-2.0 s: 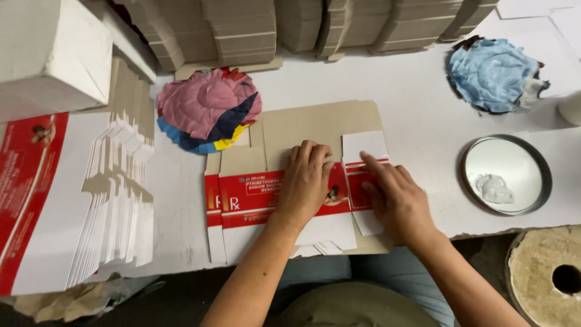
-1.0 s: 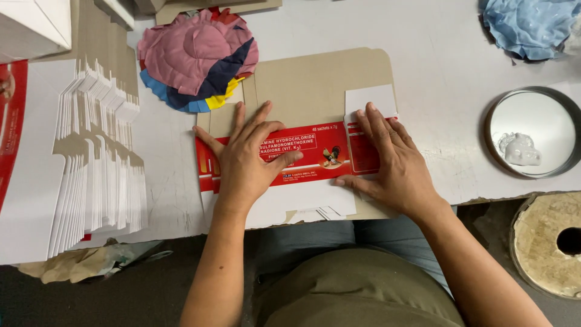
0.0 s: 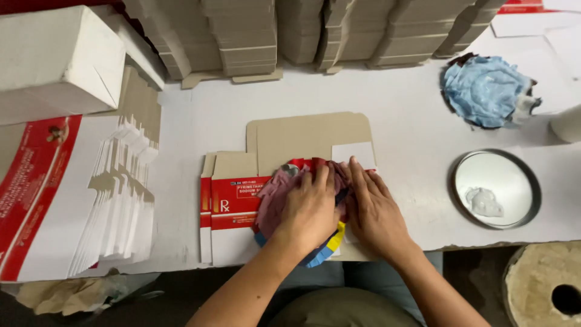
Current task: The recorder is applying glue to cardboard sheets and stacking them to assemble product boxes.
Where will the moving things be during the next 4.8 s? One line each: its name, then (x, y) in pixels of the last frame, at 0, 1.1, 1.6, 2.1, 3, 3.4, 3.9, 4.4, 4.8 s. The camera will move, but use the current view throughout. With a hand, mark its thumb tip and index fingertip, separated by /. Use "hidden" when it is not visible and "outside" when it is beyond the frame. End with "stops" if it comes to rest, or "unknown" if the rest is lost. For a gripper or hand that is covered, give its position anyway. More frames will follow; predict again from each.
pink multicolored round rag: (298, 209) (197, 162) (200, 152) stops
red and white flat carton: (295, 186) (285, 194) (296, 202) (289, 197) hidden hidden hidden hidden hidden
red and white flat carton: hidden hidden hidden outside (289, 192) (296, 196) stops
left hand: (339, 217)/(328, 173) (251, 176)/(249, 138) (344, 228)/(335, 179) (338, 224)/(329, 176) (215, 185)/(215, 158) (210, 185)/(211, 163) (259, 199)/(240, 166) (305, 185)/(298, 177) (308, 188)/(301, 179)
right hand: (350, 201)/(351, 165) (354, 202)/(351, 165) (392, 57)/outside (451, 54)/(437, 23) (333, 222)/(335, 180) (323, 228)/(325, 182) (320, 239)/(327, 182) (324, 232)/(336, 173) (315, 220)/(319, 181)

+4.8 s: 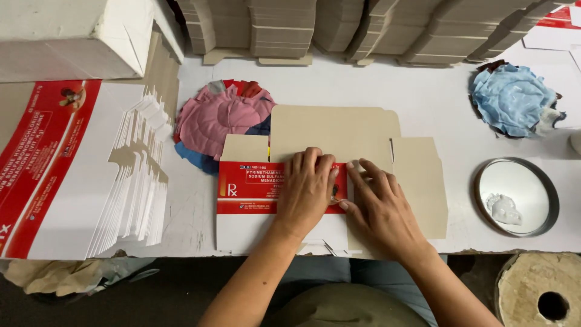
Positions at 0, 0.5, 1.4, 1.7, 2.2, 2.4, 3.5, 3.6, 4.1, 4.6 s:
right hand: (344, 203)/(351, 163) (341, 214)/(351, 172) (438, 236)/(463, 205) (498, 237)/(538, 214) (491, 234)/(515, 223) (478, 230)/(498, 223) (371, 205)/(357, 185) (372, 219)/(357, 199) (373, 230)/(361, 210) (452, 210)/(481, 173)

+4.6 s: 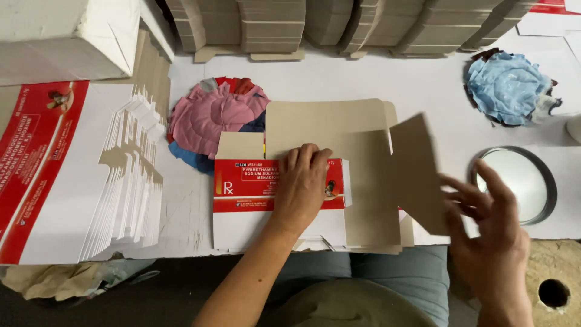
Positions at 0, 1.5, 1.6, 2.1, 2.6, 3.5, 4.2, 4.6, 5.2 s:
pink multicolored round rag: (218, 120) (218, 120) (223, 108) (303, 182) (301, 198) (284, 248) (208, 124) stops
red and white flat carton: (318, 177) (315, 174) (316, 176) (317, 174) (317, 169) (318, 175) (310, 181) (305, 179) hidden
left hand: (329, 168)/(328, 153) (282, 126)/(279, 99) (248, 103)/(238, 81) (338, 177)/(346, 151) (344, 190)/(342, 157) (333, 240)/(338, 223) (358, 212)/(348, 162) (353, 210)/(343, 158) (282, 149)/(284, 119)
right hand: (444, 202)/(472, 164) (353, 193)/(367, 148) (363, 185)/(369, 147) (364, 186)/(373, 147) (365, 185)/(376, 144) (366, 187)/(370, 149) (397, 93)/(421, 15) unknown

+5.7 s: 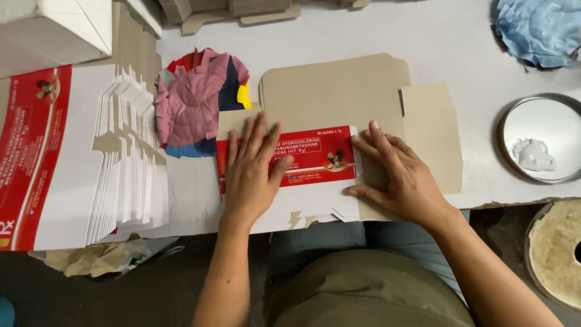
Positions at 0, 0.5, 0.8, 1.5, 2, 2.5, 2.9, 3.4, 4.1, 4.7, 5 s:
pink multicolored round rag: (200, 102) (200, 102) (200, 102) (200, 102) (200, 102) (200, 102) (200, 102) (200, 102) (200, 102) (200, 102) (204, 87)
red and white flat carton: (327, 145) (327, 152) (324, 160) (328, 153) (330, 149) (330, 148) (332, 148) (330, 147) (314, 152) (316, 148) (320, 146)
left hand: (283, 149)/(269, 115) (332, 140)/(335, 112) (337, 140)/(331, 125) (343, 133)/(332, 123) (345, 138)/(337, 126) (345, 137)/(338, 127) (345, 137)/(337, 127) (343, 138)/(336, 127) (339, 138)/(335, 126) (338, 140)/(324, 119) (230, 82)/(218, 58)
right hand: (348, 193)/(372, 120) (362, 197)/(395, 130) (509, 184)/(567, 155) (493, 183)/(508, 171) (374, 153)/(359, 129) (383, 182)/(361, 159) (387, 202)/(363, 175) (431, 184)/(428, 162) (377, 154)/(371, 118) (346, 184)/(378, 112) (376, 151)/(382, 110)

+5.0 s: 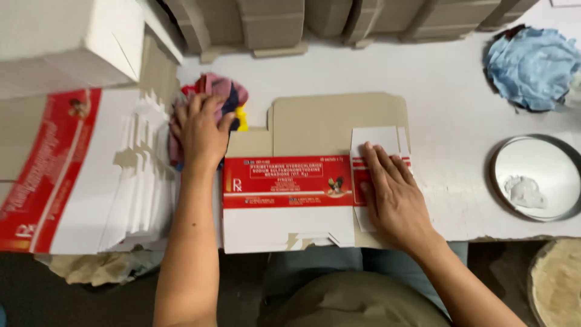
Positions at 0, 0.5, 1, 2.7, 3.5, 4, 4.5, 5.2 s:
pink multicolored round rag: (207, 116) (308, 201) (299, 260) (218, 107) stops
left hand: (231, 111)/(221, 91) (346, 191)/(348, 149) (327, 227)/(334, 209) (348, 197)/(344, 155) (208, 143)/(206, 117) (289, 193)/(272, 160) (293, 205)/(276, 162) (299, 231)/(279, 162)

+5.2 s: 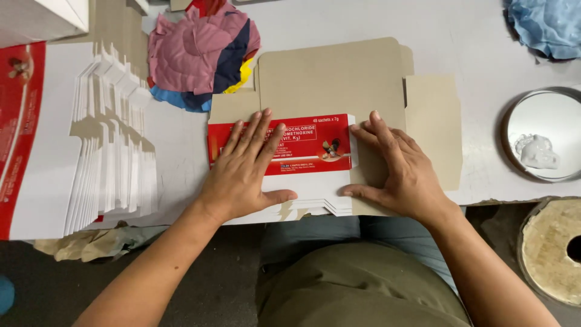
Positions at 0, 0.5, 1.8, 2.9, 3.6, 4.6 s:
left hand: (296, 196)/(275, 119) (299, 183)/(274, 117) (338, 119)/(329, 108) (340, 122)/(331, 120) (340, 123)/(332, 118) (337, 119)/(327, 114)
right hand: (344, 197)/(377, 113) (345, 198)/(382, 110) (355, 177)/(389, 105) (347, 199)/(355, 152) (521, 192)/outside (471, 179)/(489, 166)

